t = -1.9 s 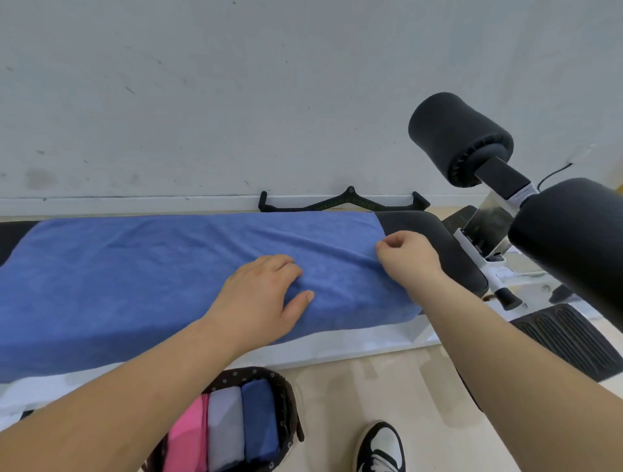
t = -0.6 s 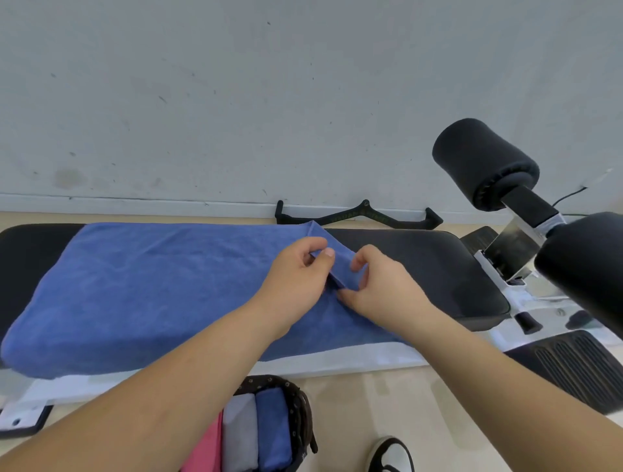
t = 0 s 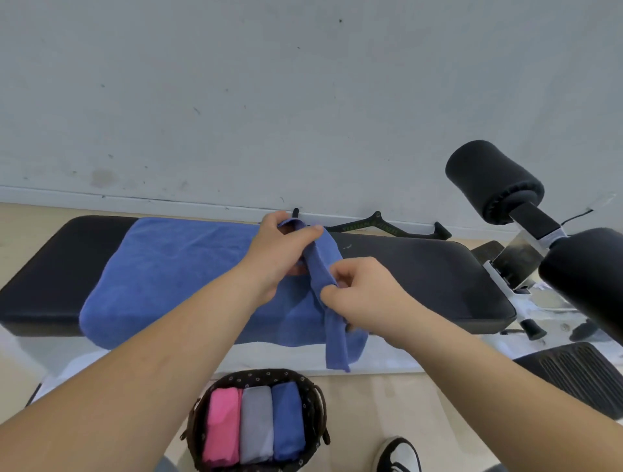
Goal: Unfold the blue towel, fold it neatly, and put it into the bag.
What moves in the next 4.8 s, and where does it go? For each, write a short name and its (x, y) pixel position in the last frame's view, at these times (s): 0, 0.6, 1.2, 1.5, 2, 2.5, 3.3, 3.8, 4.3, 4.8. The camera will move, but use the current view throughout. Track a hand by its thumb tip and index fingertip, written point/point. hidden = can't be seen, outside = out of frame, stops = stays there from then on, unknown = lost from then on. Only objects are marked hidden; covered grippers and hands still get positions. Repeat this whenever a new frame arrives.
blue towel with lettering: (229, 280) (217, 287) (271, 287) (320, 290) (300, 296) (307, 298) (284, 294) (286, 295) (307, 319) (321, 331)
left hand: (322, 227)/(300, 220) (176, 240)/(145, 193) (226, 264)/(222, 232) (290, 277)/(278, 241) (248, 270)/(242, 246) (251, 287)/(244, 290) (235, 296)/(214, 296) (245, 294)/(220, 295) (221, 331)/(233, 329) (254, 324)/(244, 335)
right hand: (336, 292)/(348, 297) (246, 241)/(246, 237) (346, 263)/(349, 252) (372, 246)/(372, 238) (269, 241)/(277, 235) (260, 263)/(263, 255) (247, 226)/(250, 232) (227, 241)/(240, 239) (260, 264)/(282, 255) (383, 219)/(379, 225)

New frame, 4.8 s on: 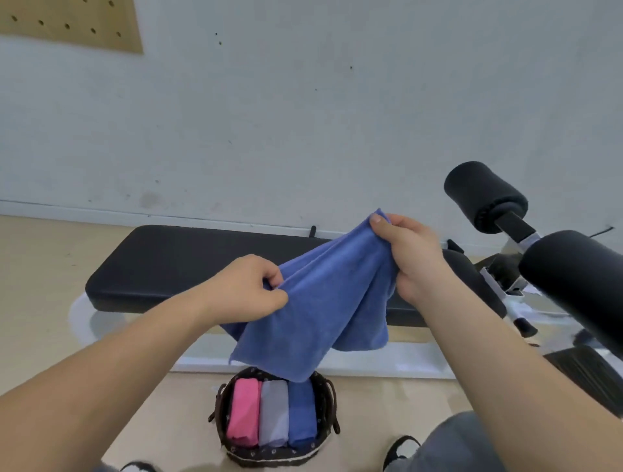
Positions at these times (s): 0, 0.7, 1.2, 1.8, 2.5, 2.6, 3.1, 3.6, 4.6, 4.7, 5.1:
blue towel with lettering: (324, 300) (299, 336) (288, 324) (295, 318) (304, 288) (306, 284) (312, 286) (305, 278) (307, 274) (306, 271) (302, 269)
left hand: (276, 292)/(268, 299) (243, 296)/(232, 303) (222, 282)/(229, 288) (239, 275)/(219, 282) (228, 226)/(232, 233) (231, 227)/(234, 233) (253, 232)/(258, 231) (270, 265)/(266, 267) (252, 284)/(258, 278) (249, 280)/(255, 270) (239, 287)/(249, 271)
right hand: (370, 218)/(368, 223) (364, 305)/(364, 301) (369, 292)/(363, 291) (385, 294)/(387, 280) (386, 240)/(384, 238) (379, 233)/(378, 232) (363, 237)/(361, 238) (317, 264)/(315, 261) (293, 334)/(292, 280) (319, 322)/(304, 284) (359, 307)/(350, 308)

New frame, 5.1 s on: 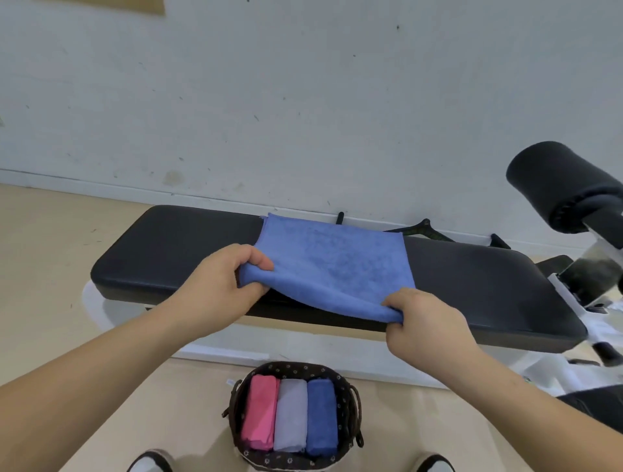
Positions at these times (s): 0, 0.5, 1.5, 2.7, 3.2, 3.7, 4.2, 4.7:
blue towel with lettering: (334, 268) (338, 271) (330, 272) (319, 267) (330, 271) (349, 277) (352, 273) (335, 272)
left hand: (257, 286)/(270, 269) (252, 293)/(262, 292) (270, 237)/(258, 245) (273, 246)/(267, 247) (315, 219)/(306, 216) (372, 252)/(376, 261) (337, 253)/(318, 266) (330, 251)/(317, 250)
right hand: (402, 319)/(390, 319) (434, 315)/(437, 324) (393, 253)/(393, 258) (324, 282)/(328, 255) (371, 248)/(369, 256) (377, 252)/(380, 274) (378, 261)/(391, 271) (352, 278)/(349, 247)

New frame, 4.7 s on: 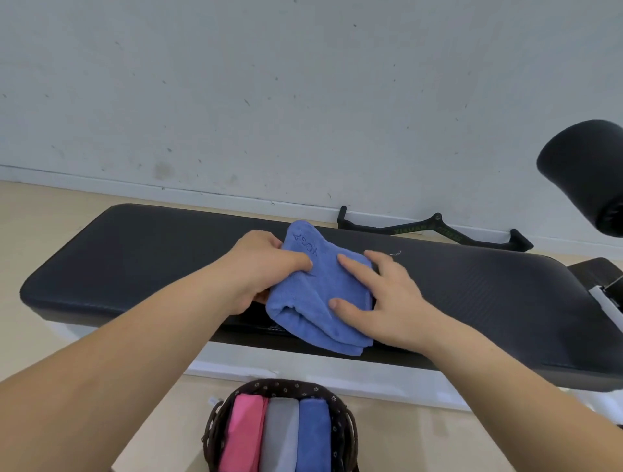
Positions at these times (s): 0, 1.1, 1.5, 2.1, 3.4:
blue towel with lettering: (319, 289) (335, 312) (280, 436) stops
left hand: (312, 264)/(297, 262) (355, 326)/(335, 307) (283, 447)/(305, 414) (279, 438)/(275, 417) (276, 455)/(288, 404)
right hand: (338, 301)/(339, 256) (353, 301)/(349, 315) (300, 425)/(280, 428) (288, 444)/(285, 434) (292, 434)/(290, 441)

